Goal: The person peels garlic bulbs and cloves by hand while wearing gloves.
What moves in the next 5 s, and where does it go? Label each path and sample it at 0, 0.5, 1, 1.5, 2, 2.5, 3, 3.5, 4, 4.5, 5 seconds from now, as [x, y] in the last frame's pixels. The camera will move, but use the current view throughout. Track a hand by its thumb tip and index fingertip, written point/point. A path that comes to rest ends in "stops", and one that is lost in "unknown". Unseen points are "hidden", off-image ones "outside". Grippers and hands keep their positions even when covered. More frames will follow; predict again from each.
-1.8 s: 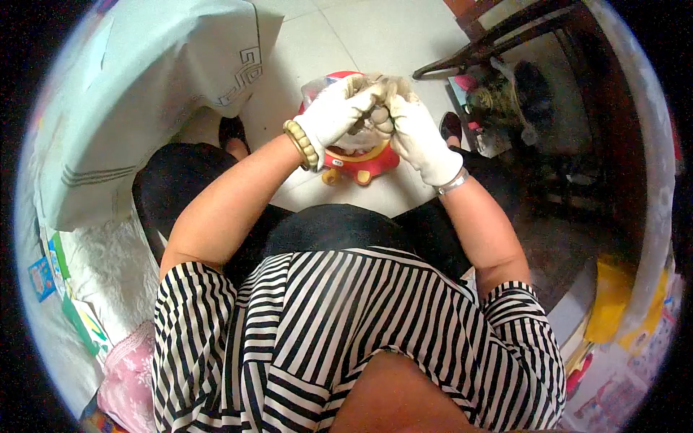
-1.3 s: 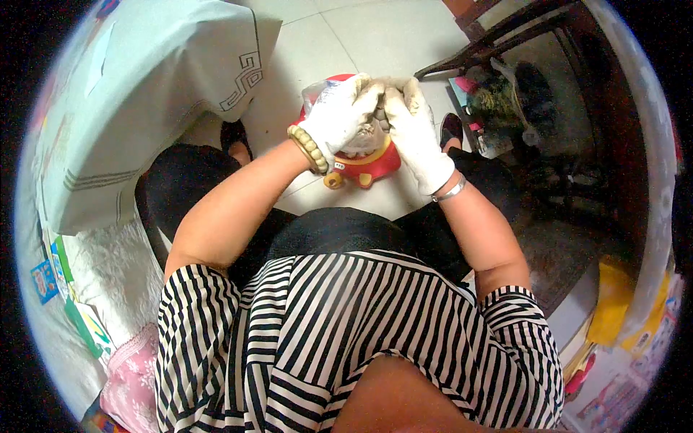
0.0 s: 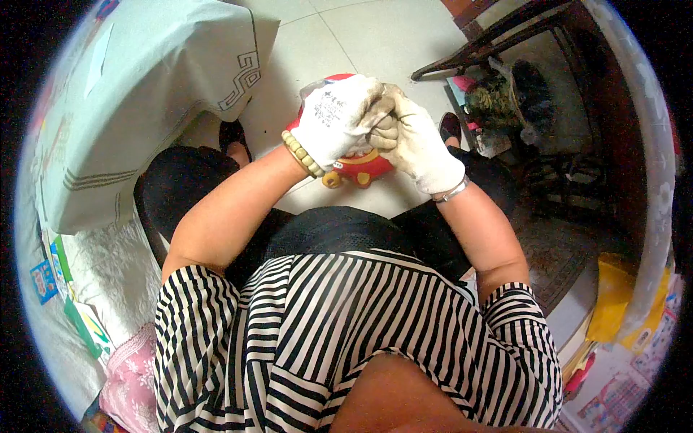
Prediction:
garlic clove: hidden hidden [385, 99] [390, 92] [365, 96] [360, 111] [355, 97] [358, 97] [364, 101] stops
left hand: [384, 109]/[382, 92] [376, 120]/[381, 97] [372, 80]/[380, 81] [355, 82]/[367, 84] [359, 94]/[366, 95] [323, 81]/[347, 92] [348, 97]/[355, 95] [354, 95]/[352, 97] [360, 96]/[352, 93] [352, 90]/[365, 96] [366, 112]/[366, 99]
right hand: [396, 89]/[388, 103] [390, 91]/[371, 97] [397, 91]/[379, 91] [400, 88]/[379, 85] [375, 97]/[363, 95] [365, 106]/[362, 97] [365, 94]/[357, 88] [360, 103]/[355, 101] [366, 102]/[351, 100] [383, 89]/[362, 96] [374, 97]/[362, 97]

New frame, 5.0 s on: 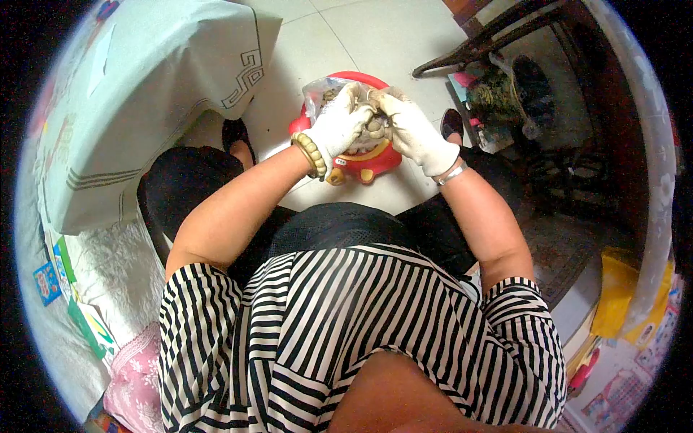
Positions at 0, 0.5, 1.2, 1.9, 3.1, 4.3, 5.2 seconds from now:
left hand: [370, 109]/[370, 96] [362, 99]/[368, 95] [357, 101]/[363, 100] [372, 101]/[376, 106] [359, 86]/[367, 89] [375, 87]/[368, 87] [363, 85]/[366, 83]

